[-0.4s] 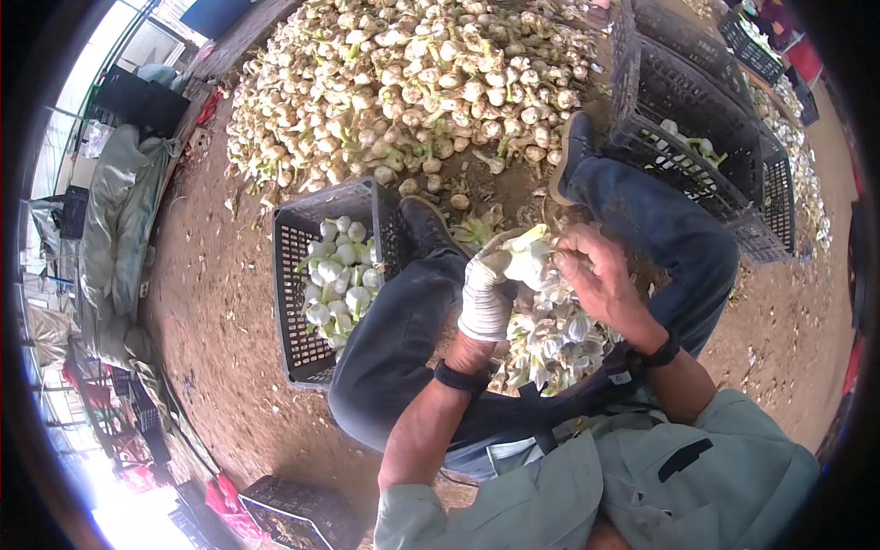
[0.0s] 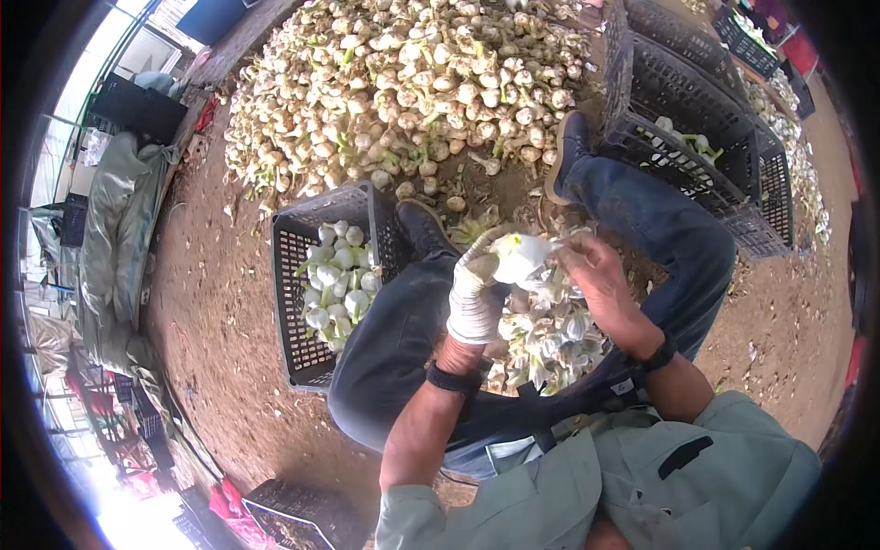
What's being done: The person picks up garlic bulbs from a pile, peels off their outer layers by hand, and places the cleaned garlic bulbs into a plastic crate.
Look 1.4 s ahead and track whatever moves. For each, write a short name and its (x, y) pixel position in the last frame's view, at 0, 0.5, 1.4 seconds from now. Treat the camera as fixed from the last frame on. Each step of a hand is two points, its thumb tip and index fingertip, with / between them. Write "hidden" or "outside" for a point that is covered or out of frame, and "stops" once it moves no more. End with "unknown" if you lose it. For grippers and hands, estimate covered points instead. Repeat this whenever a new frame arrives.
white garlic bulb with green stem: (523, 258) (535, 234) (522, 261)
left hand: (487, 254)/(508, 226) (559, 275)/(516, 211) (503, 243)/(516, 229)
right hand: (562, 248)/(559, 252) (587, 208)/(579, 211) (541, 262)/(556, 257)

